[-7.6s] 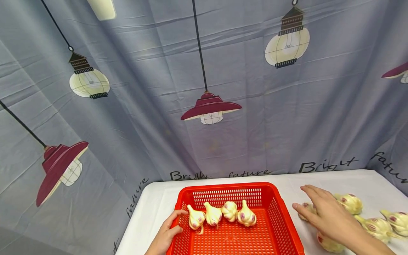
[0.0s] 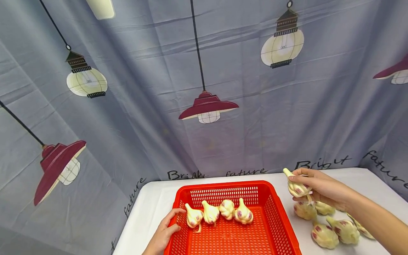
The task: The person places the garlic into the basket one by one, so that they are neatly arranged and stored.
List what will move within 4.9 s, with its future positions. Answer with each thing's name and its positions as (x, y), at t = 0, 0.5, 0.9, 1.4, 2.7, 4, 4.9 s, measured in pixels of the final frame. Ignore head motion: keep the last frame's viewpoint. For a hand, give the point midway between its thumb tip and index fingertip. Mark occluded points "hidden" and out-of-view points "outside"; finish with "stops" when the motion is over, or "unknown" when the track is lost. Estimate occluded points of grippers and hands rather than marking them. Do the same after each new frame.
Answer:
white garlic bulb with purple streaks: (298, 187) (274, 192) (252, 201) (232, 210) (199, 240) (193, 237) (193, 235)
right hand: (295, 179) (268, 183) (247, 198) (230, 210) (199, 242) (192, 231) (193, 221)

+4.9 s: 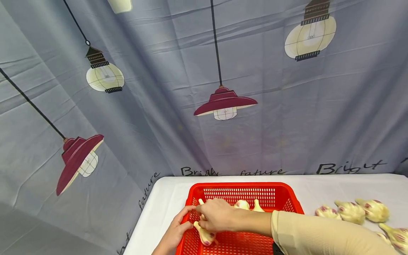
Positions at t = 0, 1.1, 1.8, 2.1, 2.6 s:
right hand: (205, 221) (225, 200) (247, 194) (261, 189) (288, 190)

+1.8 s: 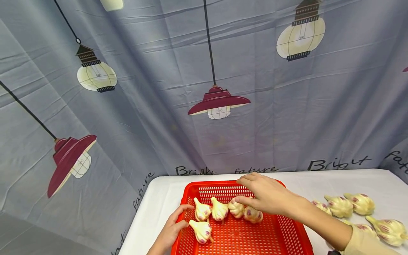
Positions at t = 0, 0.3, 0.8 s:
right hand: (241, 191) (254, 186) (280, 187)

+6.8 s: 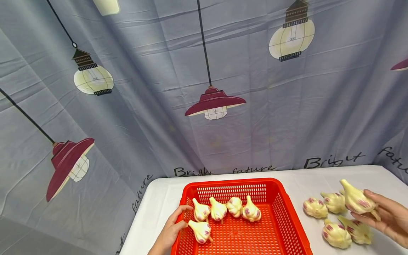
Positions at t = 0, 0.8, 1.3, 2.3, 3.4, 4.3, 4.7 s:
white garlic bulb with purple streaks: (358, 200) (325, 196) (306, 195) (261, 195) (231, 199) (222, 225) (221, 230)
right hand: (366, 191) (332, 190) (312, 187) (261, 191) (232, 196) (223, 224) (224, 228)

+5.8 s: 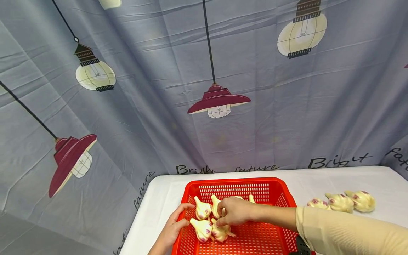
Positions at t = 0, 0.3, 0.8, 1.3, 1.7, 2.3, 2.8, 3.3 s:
right hand: (224, 223) (226, 224) (227, 215) (230, 197) (241, 190) (265, 185) (279, 186) (301, 188)

